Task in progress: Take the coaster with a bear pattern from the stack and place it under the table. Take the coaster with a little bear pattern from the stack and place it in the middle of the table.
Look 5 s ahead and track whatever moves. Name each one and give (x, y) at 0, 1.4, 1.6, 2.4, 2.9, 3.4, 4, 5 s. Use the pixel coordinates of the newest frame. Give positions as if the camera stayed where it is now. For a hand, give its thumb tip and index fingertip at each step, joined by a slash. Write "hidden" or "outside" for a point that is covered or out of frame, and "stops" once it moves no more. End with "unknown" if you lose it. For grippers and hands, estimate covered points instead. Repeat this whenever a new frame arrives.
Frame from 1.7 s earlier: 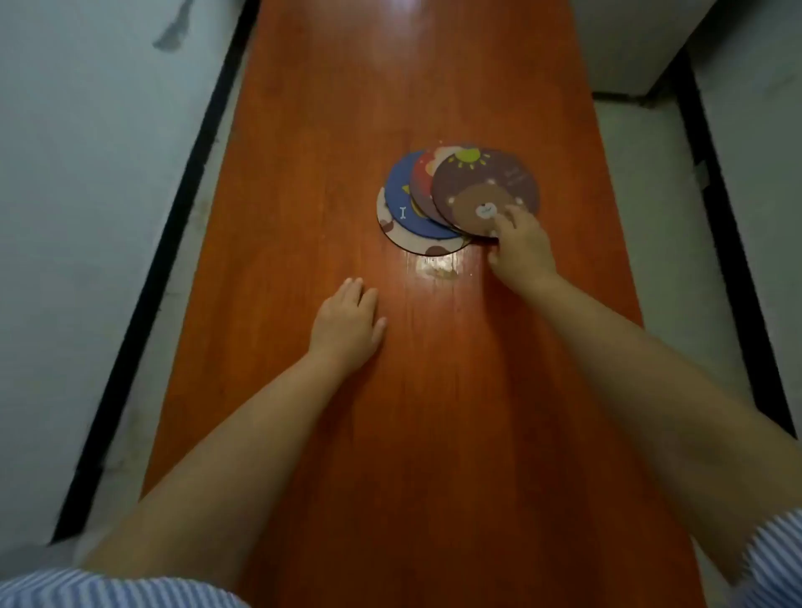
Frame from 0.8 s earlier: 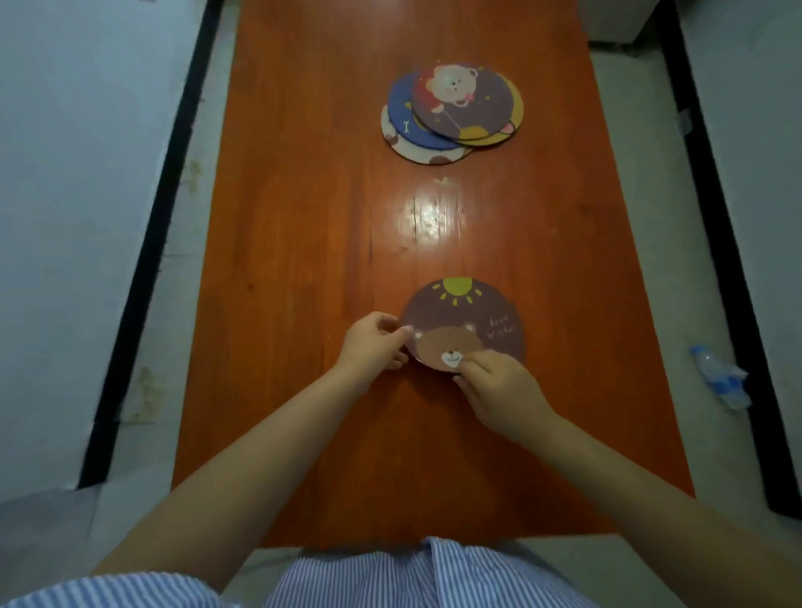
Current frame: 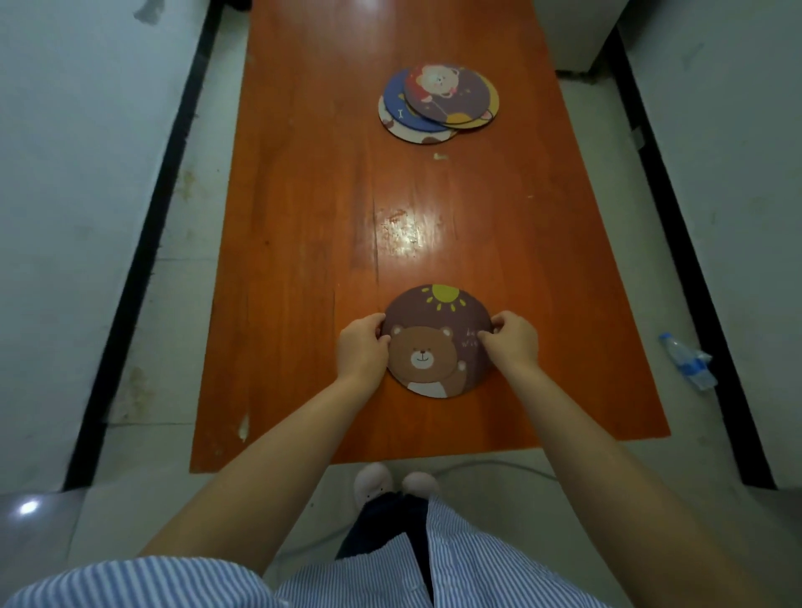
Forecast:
purple little bear coaster with balloon: (446, 94) (446, 94) (446, 94) (444, 78) (410, 67) (307, 153) (291, 184) (301, 177)
left hand: (384, 332)/(379, 309) (208, 199)/(219, 195) (251, 150)/(261, 148) (343, 70)/(363, 61) (340, 73)/(361, 63) (308, 136)/(319, 132) (307, 158)/(304, 151) (337, 24)/(345, 27)
right hand: (481, 330)/(489, 326) (256, 256)/(280, 253) (304, 193)/(317, 199) (411, 103)/(434, 107) (384, 104)/(386, 97) (278, 203)/(282, 192) (251, 228)/(260, 215) (375, 82)/(381, 99)

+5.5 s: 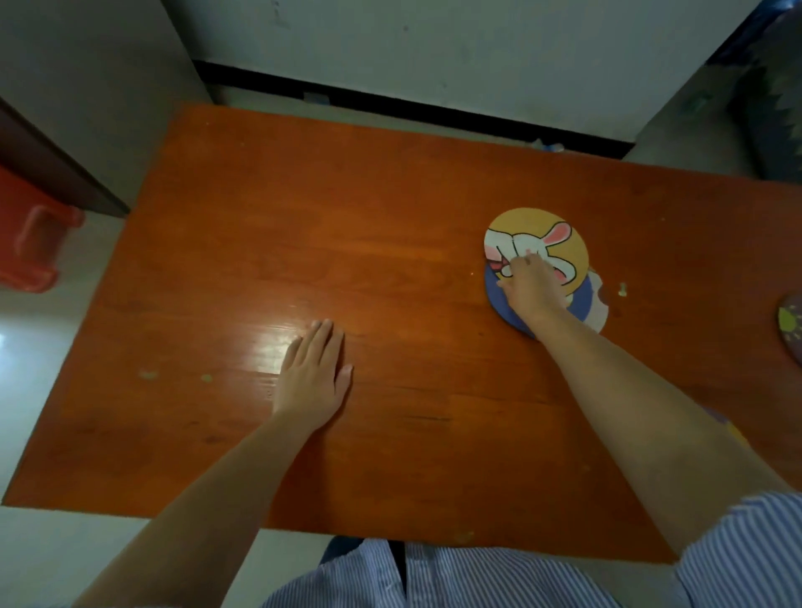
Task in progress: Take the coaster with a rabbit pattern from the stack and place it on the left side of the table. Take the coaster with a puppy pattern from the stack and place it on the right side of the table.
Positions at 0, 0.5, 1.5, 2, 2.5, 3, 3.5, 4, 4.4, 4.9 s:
yellow rabbit coaster: (536, 249) (435, 307) (388, 427) stops
blue puppy coaster: (520, 301) (520, 301) (520, 301) (520, 301) (520, 301) (520, 301) (520, 301) (520, 301) (520, 301) (514, 263)
left hand: (348, 360)/(334, 323) (341, 352)/(341, 342) (333, 449)/(326, 444) (252, 450)/(251, 445) outside outside (41, 88)/(58, 89) (299, 166)/(313, 167) (398, 210)/(421, 206) (398, 211)/(417, 210)
right hand: (504, 276)/(517, 263) (468, 344)/(462, 332) (425, 485)/(417, 477) (350, 418)/(368, 444) (20, 369)/(41, 368) outside (91, 89)/(113, 93) (323, 222)/(334, 230) (468, 274)/(493, 280) (484, 287)/(483, 286)

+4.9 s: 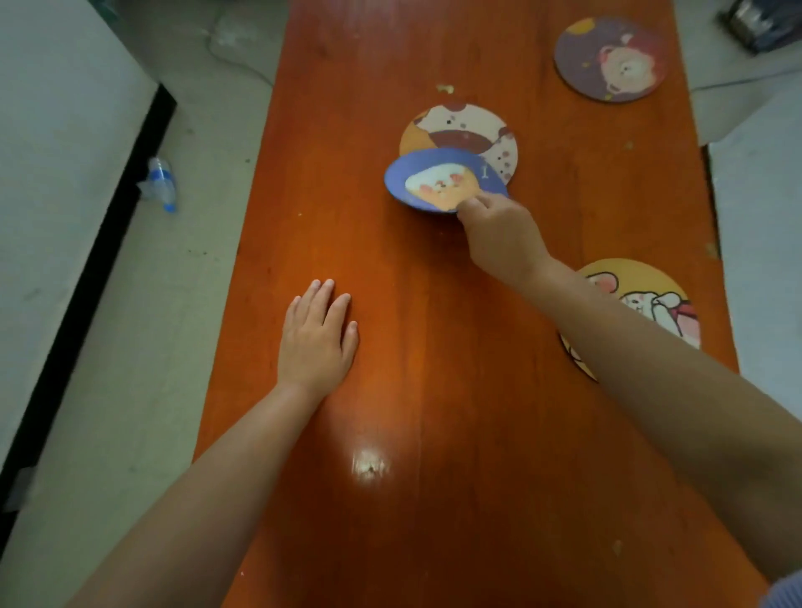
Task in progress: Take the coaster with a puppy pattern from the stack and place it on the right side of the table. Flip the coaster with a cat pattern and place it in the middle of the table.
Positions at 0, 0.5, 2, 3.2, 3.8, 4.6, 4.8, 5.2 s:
blue puppy coaster: (445, 181) (487, 536) (465, 576) (472, 579) stops
orange Meow cat coaster: (460, 138) (460, 138) (460, 138) (460, 138) (460, 138) (460, 138) (464, 152) (434, 167)
left hand: (351, 323)/(341, 300) (326, 440)/(317, 399) (408, 513)/(410, 489) (69, 436)/(96, 405) (251, 297)/(277, 270) (376, 86)/(409, 73) stops
right hand: (480, 214)/(472, 218) (453, 565)/(443, 577) (540, 589)/(552, 585) (240, 451)/(287, 412) (254, 429)/(308, 413) (401, 157)/(435, 160) (411, 160)/(430, 167) (386, 183)/(407, 188)

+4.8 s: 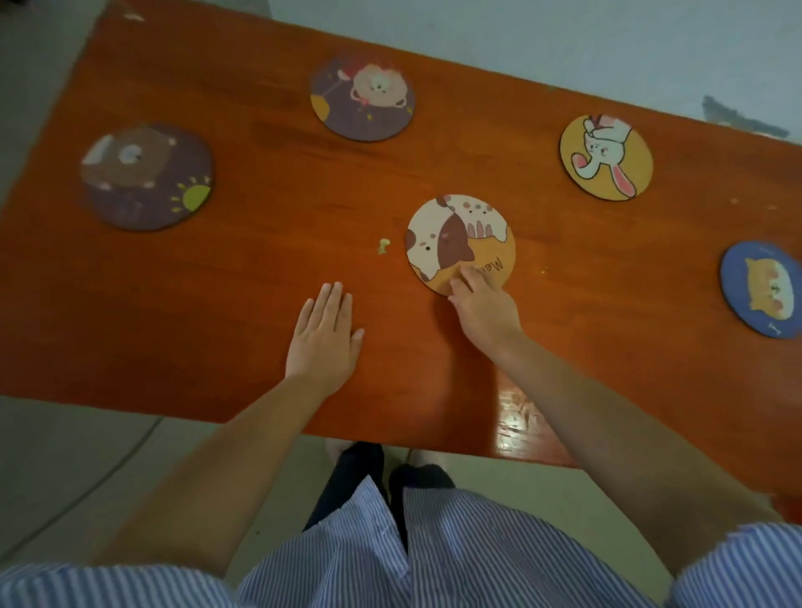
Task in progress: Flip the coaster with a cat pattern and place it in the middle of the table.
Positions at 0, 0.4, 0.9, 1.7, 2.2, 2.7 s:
orange Meow cat coaster: (460, 244) (474, 274) (444, 337) (474, 343) (472, 364) (469, 370)
left hand: (361, 323)/(344, 286) (359, 321)/(344, 282) (355, 323)/(342, 287) (352, 320)/(340, 285) (388, 364)/(374, 324) (388, 365)/(375, 326)
right hand: (460, 296)/(459, 280) (491, 320)/(482, 304) (467, 264)/(470, 260) (522, 358)/(533, 371) (514, 377)/(530, 395) (516, 388)/(542, 368)

